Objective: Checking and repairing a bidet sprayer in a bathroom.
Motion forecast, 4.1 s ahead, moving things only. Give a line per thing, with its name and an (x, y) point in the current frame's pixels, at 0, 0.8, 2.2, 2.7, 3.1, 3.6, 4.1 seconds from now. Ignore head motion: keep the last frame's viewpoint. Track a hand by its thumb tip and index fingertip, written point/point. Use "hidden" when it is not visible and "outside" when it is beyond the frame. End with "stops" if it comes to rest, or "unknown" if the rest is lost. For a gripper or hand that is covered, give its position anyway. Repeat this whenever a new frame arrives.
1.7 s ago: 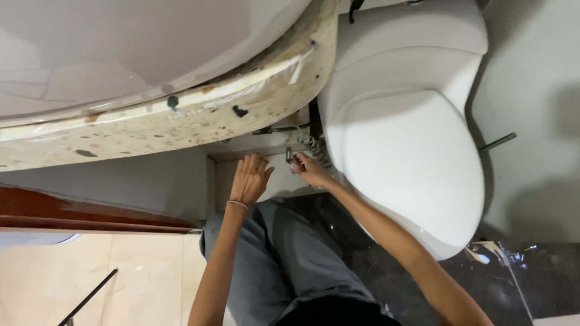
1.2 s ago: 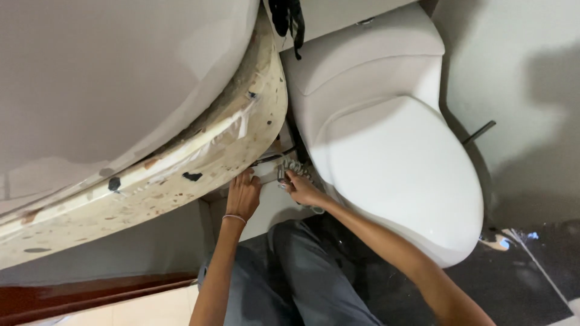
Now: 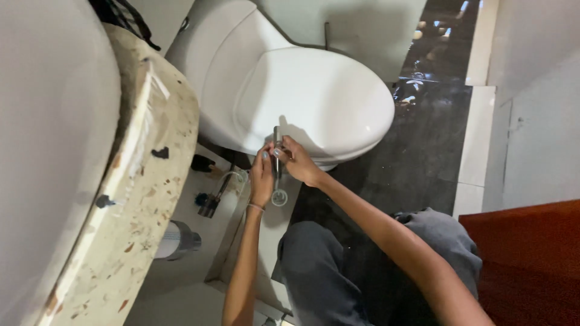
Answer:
chrome bidet sprayer with coiled hose: (277, 154) (333, 172) (424, 162) (415, 159) (381, 159) (351, 170) (357, 228)
left hand: (267, 154)/(271, 142) (316, 171)/(322, 158) (325, 141)/(325, 139) (322, 143)/(322, 143) (320, 142)/(320, 142) (324, 144)/(321, 145) (324, 148)/(320, 147)
right hand: (275, 152)/(271, 146) (329, 170)/(330, 167) (430, 156)/(429, 153) (422, 153)/(421, 151) (387, 156)/(387, 153) (350, 167)/(350, 164) (355, 226)/(356, 222)

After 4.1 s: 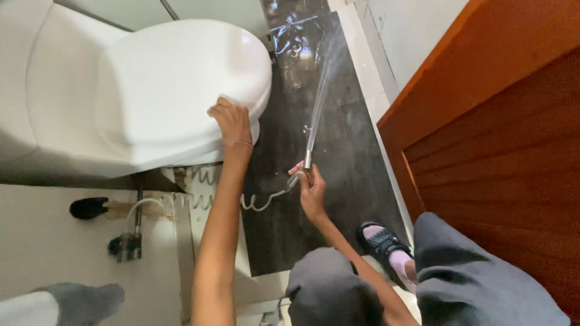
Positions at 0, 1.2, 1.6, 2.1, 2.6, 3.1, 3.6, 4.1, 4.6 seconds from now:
chrome bidet sprayer with coiled hose: (302, 170) (342, 217) (372, 226) (356, 211) (337, 196) (344, 201) (337, 209) (323, 216) (319, 220)
left hand: (231, 112)/(227, 113) (334, 222)/(334, 203) (360, 229)/(362, 221) (348, 217)/(347, 210) (329, 202)/(327, 194) (335, 208)/(334, 200) (332, 217)/(329, 210) (324, 222)/(317, 217) (317, 228)/(316, 220)
right hand: (299, 169)/(298, 166) (338, 219)/(337, 214) (370, 226)/(369, 220) (356, 214)/(351, 208) (336, 200)/(334, 192) (343, 205)/(340, 197) (333, 212)/(331, 207) (320, 223)/(318, 218) (318, 227)/(314, 221)

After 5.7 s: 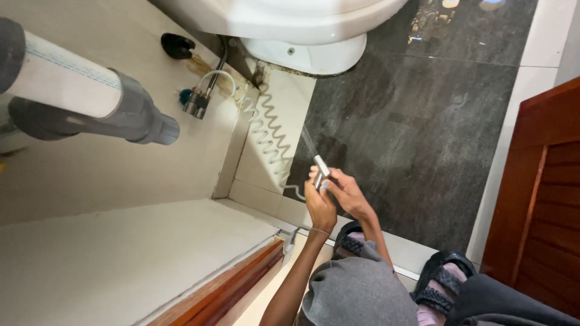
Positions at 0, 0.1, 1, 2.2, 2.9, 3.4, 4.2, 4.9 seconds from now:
chrome bidet sprayer with coiled hose: (321, 174) (322, 171) (318, 169) (331, 165) (331, 168) (343, 175) (353, 175) (349, 167)
left hand: (325, 184)/(319, 177) (326, 182)/(318, 174) (324, 178)/(319, 175) (337, 177)/(332, 171) (339, 178)/(336, 172) (348, 184)/(345, 187) (355, 183)/(349, 181) (349, 177)/(342, 177)
right hand: (323, 183)/(315, 172) (326, 179)/(317, 166) (324, 173)/(314, 170) (337, 169)/(327, 166) (338, 171)/(329, 168) (347, 175)/(339, 175) (355, 176)/(347, 176) (352, 170)/(345, 164)

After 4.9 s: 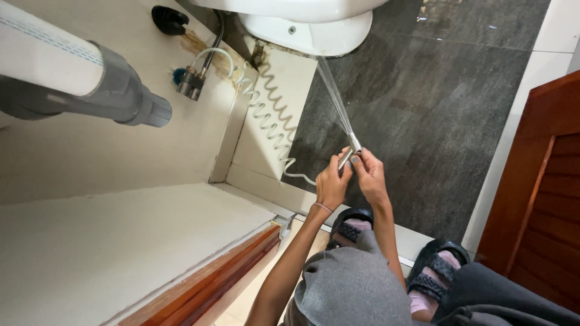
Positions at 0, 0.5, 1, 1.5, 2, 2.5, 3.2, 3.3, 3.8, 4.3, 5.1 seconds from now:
chrome bidet sprayer with coiled hose: (350, 153) (363, 146) (379, 141) (378, 144) (388, 144) (332, 157) (324, 154) (321, 155) (322, 170) (351, 199) (382, 148)
left hand: (349, 163)/(343, 163) (363, 157)/(354, 153) (376, 153)/(367, 149) (376, 156)/(366, 155) (386, 155)/(377, 154) (332, 165)/(327, 166) (327, 166)/(319, 166) (324, 166)/(316, 167) (323, 179)/(316, 181) (348, 205)/(335, 204) (380, 155)/(365, 154)
right hand: (353, 156)/(346, 150) (364, 152)/(359, 144) (379, 147)/(374, 139) (380, 148)/(374, 141) (392, 148)/(385, 140) (336, 159)/(330, 154) (328, 159)/(323, 155) (326, 160)/(321, 156) (327, 174)/(322, 169) (394, 161)/(389, 158) (402, 154)/(390, 153)

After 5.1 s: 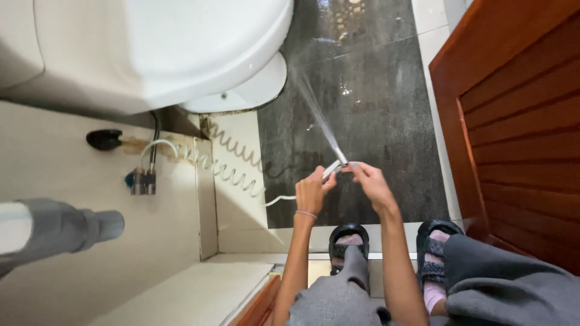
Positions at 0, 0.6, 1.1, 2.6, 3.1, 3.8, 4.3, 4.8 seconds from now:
chrome bidet sprayer with coiled hose: (334, 166) (359, 165) (350, 165) (368, 149) (347, 161) (381, 168) (382, 203) (371, 191)
left hand: (334, 174)/(323, 178) (357, 174)/(346, 172) (348, 175)/(338, 174) (364, 157)/(356, 154) (342, 169)/(339, 166) (374, 176)/(365, 170) (374, 206)/(365, 195) (367, 194)/(361, 180)
right hand: (353, 164)/(345, 166) (360, 170)/(351, 160) (353, 171)/(345, 158) (368, 154)/(364, 144) (348, 166)/(342, 162) (378, 174)/(377, 163) (379, 208)/(386, 200) (383, 207)/(388, 204)

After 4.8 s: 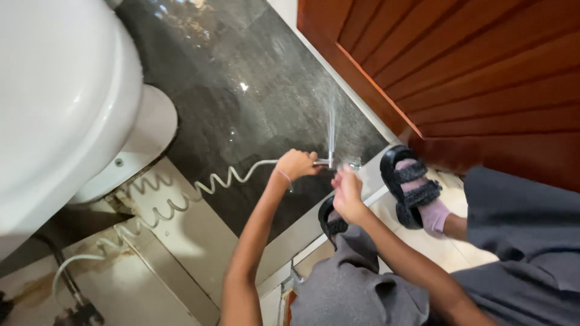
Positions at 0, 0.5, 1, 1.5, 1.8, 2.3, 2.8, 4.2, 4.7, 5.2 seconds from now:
chrome bidet sprayer with coiled hose: (323, 162) (360, 197) (337, 163) (289, 123) (277, 115) (294, 111) (284, 101) (248, 132) (250, 129) (230, 87)
left hand: (321, 167)/(308, 159) (353, 200)/(345, 189) (314, 171)/(328, 164) (289, 132)/(277, 136) (277, 126)/(266, 130) (293, 122)/(287, 120) (285, 111)/(279, 101) (256, 139)/(247, 134) (254, 138)/(248, 131) (232, 107)/(225, 94)
right hand: (340, 170)/(342, 164) (285, 154)/(285, 141) (291, 156)/(293, 143) (308, 147)/(313, 134) (299, 130)/(292, 121) (301, 116)/(287, 102) (291, 104)/(278, 94) (256, 131)/(240, 131) (260, 130)/(243, 126) (237, 95)/(217, 82)

